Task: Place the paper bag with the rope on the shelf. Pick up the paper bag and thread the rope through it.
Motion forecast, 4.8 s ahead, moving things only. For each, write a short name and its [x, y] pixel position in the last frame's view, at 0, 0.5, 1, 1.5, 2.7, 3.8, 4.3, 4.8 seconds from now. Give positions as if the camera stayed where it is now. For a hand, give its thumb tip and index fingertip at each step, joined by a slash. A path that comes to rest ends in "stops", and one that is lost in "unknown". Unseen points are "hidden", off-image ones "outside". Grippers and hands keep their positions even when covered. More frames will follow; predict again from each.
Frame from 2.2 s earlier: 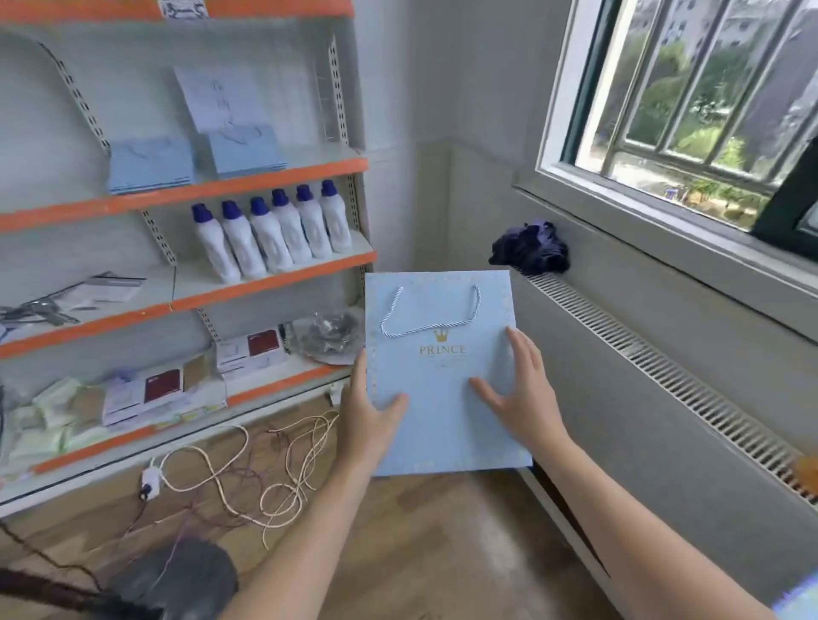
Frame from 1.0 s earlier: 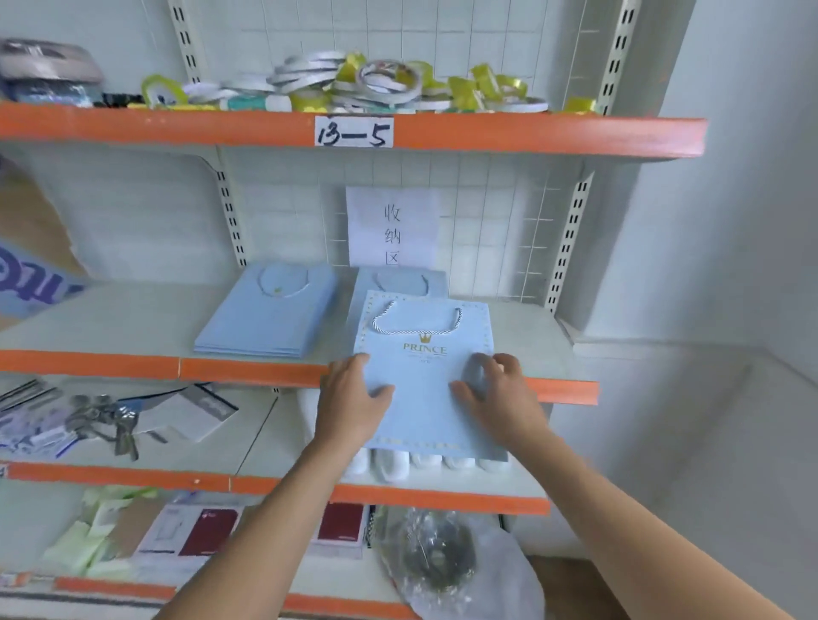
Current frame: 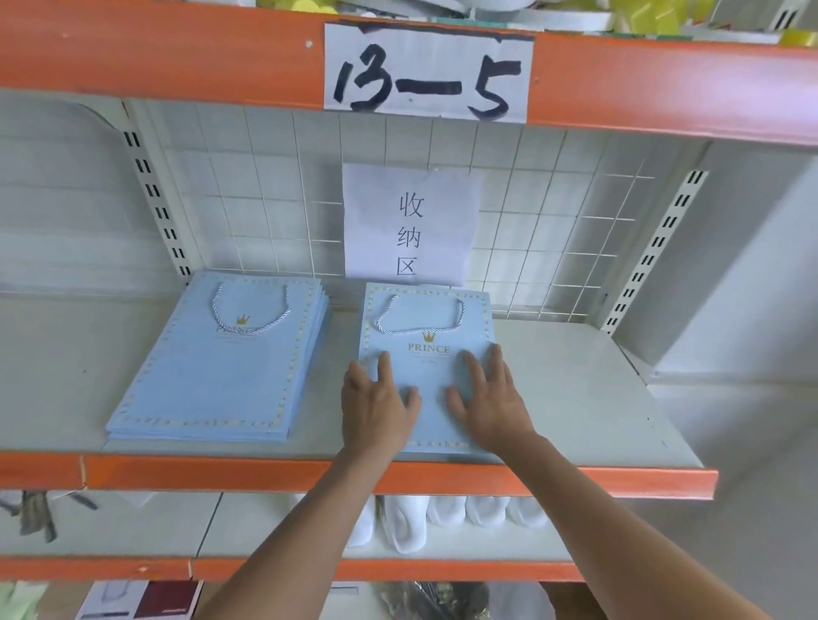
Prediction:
light blue paper bag with rope handles: [428, 364] [430, 362] [434, 390] hidden hidden hidden hidden hidden
left hand: [413, 386]/[381, 353] [415, 371]/[379, 327] [654, 582]/[628, 504] unknown
right hand: [444, 383]/[469, 353] [453, 377]/[479, 334] [729, 602]/[767, 531] unknown

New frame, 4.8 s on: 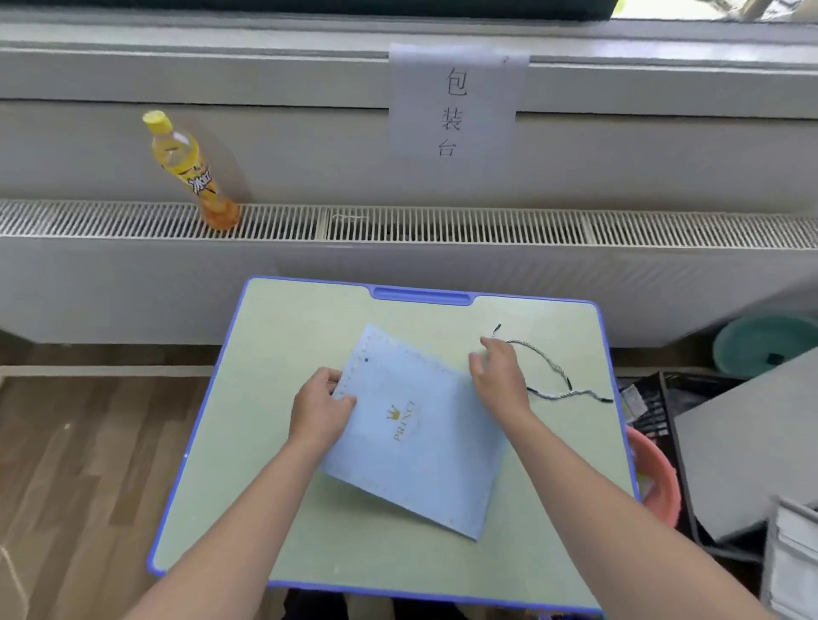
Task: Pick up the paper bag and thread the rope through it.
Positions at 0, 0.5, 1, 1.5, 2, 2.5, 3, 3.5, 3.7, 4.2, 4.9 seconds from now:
light blue paper bag: [419, 432] [402, 434] [348, 452] [279, 493] [317, 506] [334, 515] [353, 514] [357, 510] [359, 506] [368, 517] [335, 524]
braided rope handle with black tips: [537, 352] [529, 350] [405, 369] [353, 380] [367, 387] [376, 386] [391, 383] [406, 381] [408, 382] [386, 404] [387, 383]
left hand: [349, 398]/[349, 384] [341, 396]/[338, 400] [328, 377]/[319, 389] [309, 388]/[289, 404] [324, 401]/[368, 398] [355, 387]/[381, 393] [370, 371]/[379, 368] [356, 371]/[378, 350] [368, 383]/[389, 366] [373, 409]/[341, 428] [334, 417]/[340, 441]
right hand: [475, 354]/[481, 340] [485, 344]/[477, 349] [401, 367]/[391, 367] [354, 378]/[344, 381] [367, 383]/[354, 388] [363, 392]/[373, 381] [400, 398]/[393, 392] [427, 388]/[434, 392] [423, 386]/[428, 389] [398, 438]/[391, 421] [384, 385]/[386, 389]

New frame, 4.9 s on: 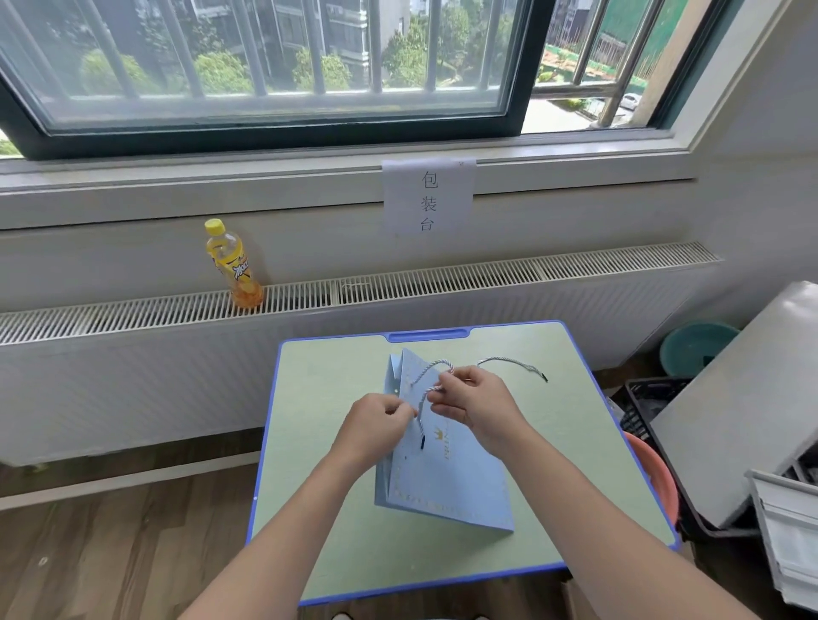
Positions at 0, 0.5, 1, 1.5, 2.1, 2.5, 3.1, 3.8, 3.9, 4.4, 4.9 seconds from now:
light blue paper bag: [441, 454] [443, 454] [443, 455] [442, 451] [446, 448] [445, 451] [431, 418] [431, 412] [430, 411] [426, 402] [420, 402]
braided rope handle with black tips: [441, 373] [446, 375] [440, 403] [451, 388] [457, 394] [443, 394] [428, 403] [429, 399] [428, 399] [435, 421] [438, 425]
left hand: [406, 407]/[413, 425] [426, 413]/[421, 406] [419, 408]/[425, 415] [423, 397]/[426, 415] [418, 399]/[424, 409] [417, 402]/[425, 406] [403, 434]/[411, 389] [417, 443]/[412, 392] [418, 443]/[410, 393] [415, 408]/[409, 374] [432, 418]/[428, 432]
right hand: [439, 375]/[439, 381] [443, 373]/[440, 380] [433, 425]/[431, 425] [429, 398]/[428, 397] [466, 408]/[454, 398] [434, 406]/[429, 403] [440, 441]/[436, 442] [437, 436]/[430, 438] [438, 436]/[429, 439] [452, 424]/[447, 429] [450, 421]/[448, 431]

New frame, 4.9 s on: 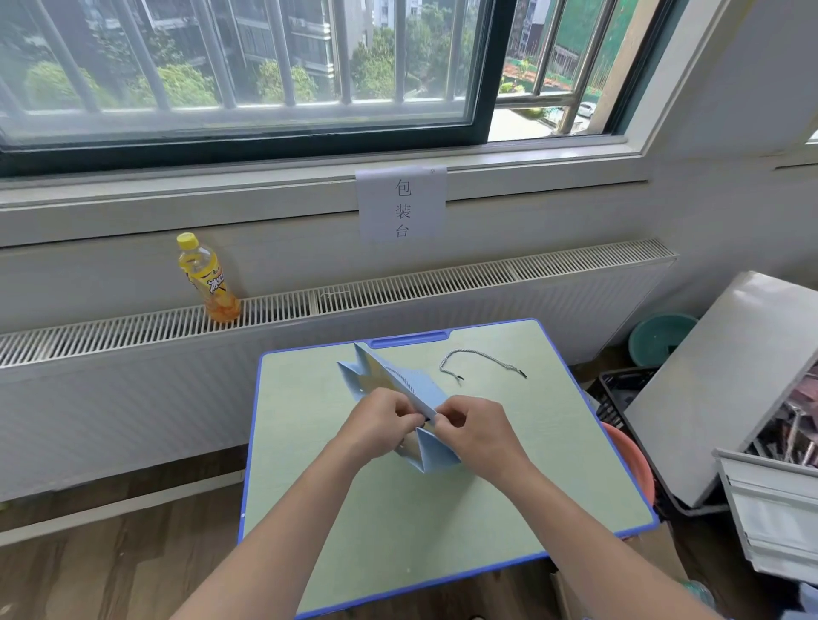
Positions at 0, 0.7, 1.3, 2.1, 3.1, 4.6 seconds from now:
light blue paper bag: [406, 403] [431, 390] [418, 433] [425, 439] [415, 452] [432, 457]
braided rope handle with black tips: [426, 424] [460, 360] hidden hidden hidden hidden
braided rope handle with black tips: [473, 352] [473, 352] [473, 352] [470, 339] [423, 361] [423, 384]
left hand: [419, 418]/[416, 432] [436, 390]/[435, 394] [404, 366]/[408, 376] [388, 385]/[396, 392] [383, 397]/[399, 399] [399, 405]/[430, 380]
right hand: [437, 419]/[436, 429] [468, 354]/[463, 364] [449, 350]/[433, 348] [463, 380]/[466, 384] [430, 373]/[415, 372] [420, 397]/[404, 394]

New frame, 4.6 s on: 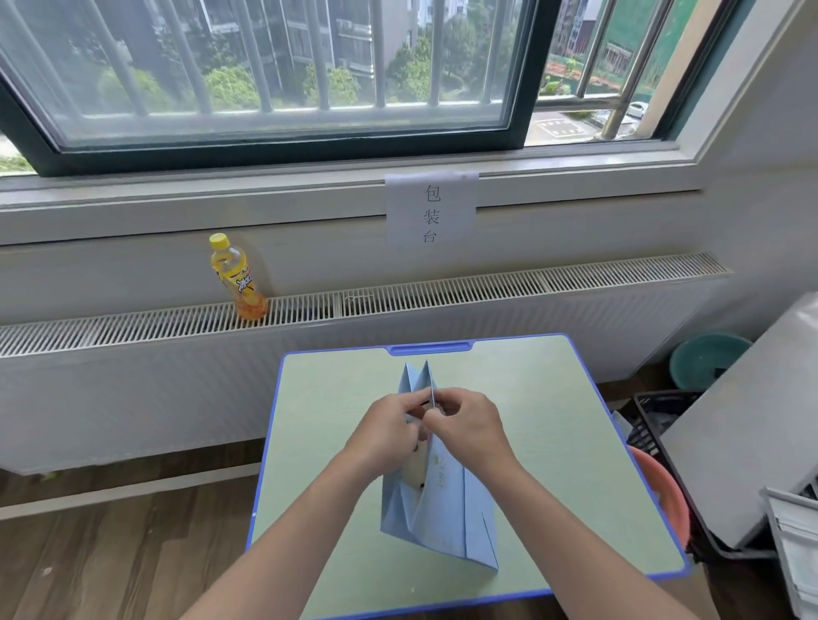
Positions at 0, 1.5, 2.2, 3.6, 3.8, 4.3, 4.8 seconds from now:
light blue paper bag: [441, 479] [452, 470] [452, 472] [443, 422] [456, 424] [449, 433] [446, 430]
braided rope handle with black tips: [432, 407] [462, 435] [444, 410] [436, 404] [444, 408] [447, 413] [450, 453]
left hand: [411, 421]/[445, 397] [402, 432]/[423, 412] [431, 429]/[430, 436] [421, 440]/[423, 398] [431, 434]/[438, 406] [444, 461]/[442, 445] [421, 442]/[448, 433]
right hand: [432, 415]/[417, 411] [466, 443]/[460, 446] [448, 416]/[445, 422] [425, 446]/[434, 437] [423, 455]/[432, 438] [460, 462]/[455, 440] [476, 458]/[470, 433]

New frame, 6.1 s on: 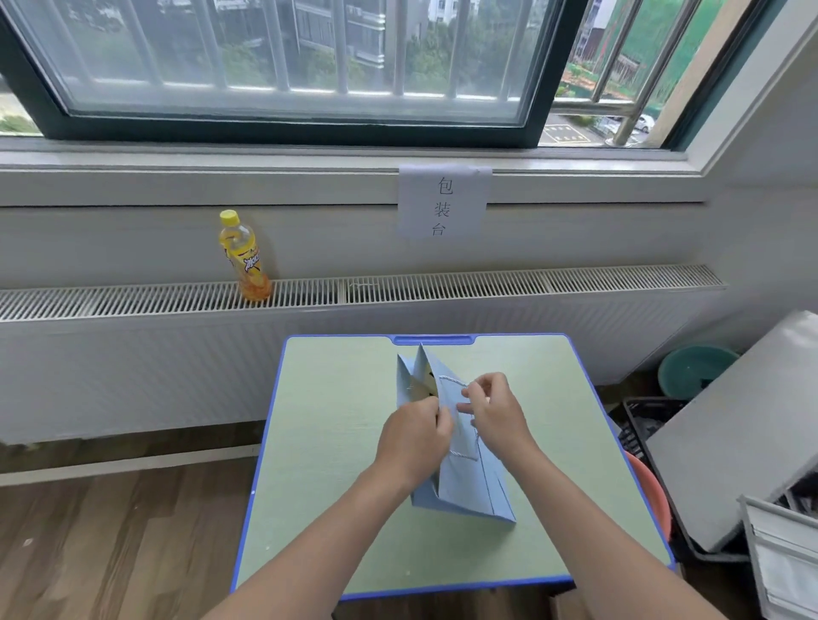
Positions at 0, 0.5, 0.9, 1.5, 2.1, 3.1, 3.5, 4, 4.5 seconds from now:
light blue paper bag: [454, 447] [438, 419] [438, 415] [460, 395] [481, 395] [497, 399] [497, 391] [466, 398] [445, 408]
braided rope handle with black tips: hidden hidden hidden [434, 410] [421, 389] [475, 375] [486, 390] [474, 403] [455, 406]
braided rope handle with black tips: [465, 390] [454, 385] [448, 379] hidden hidden hidden hidden hidden hidden
left hand: [439, 403]/[428, 429] [420, 382]/[414, 406] [422, 371]/[414, 403] [431, 355]/[430, 349] [411, 381]/[418, 374] [486, 419]/[491, 404] [453, 404]/[466, 380] [439, 337]/[434, 340] [397, 387]/[404, 388]
right hand: [472, 384]/[470, 388] [443, 429]/[446, 430] [448, 416]/[437, 405] [469, 384]/[459, 357] [503, 386]/[488, 358] [507, 378]/[496, 356] [529, 387]/[521, 392] [521, 360]/[523, 349] [501, 357]/[511, 336]

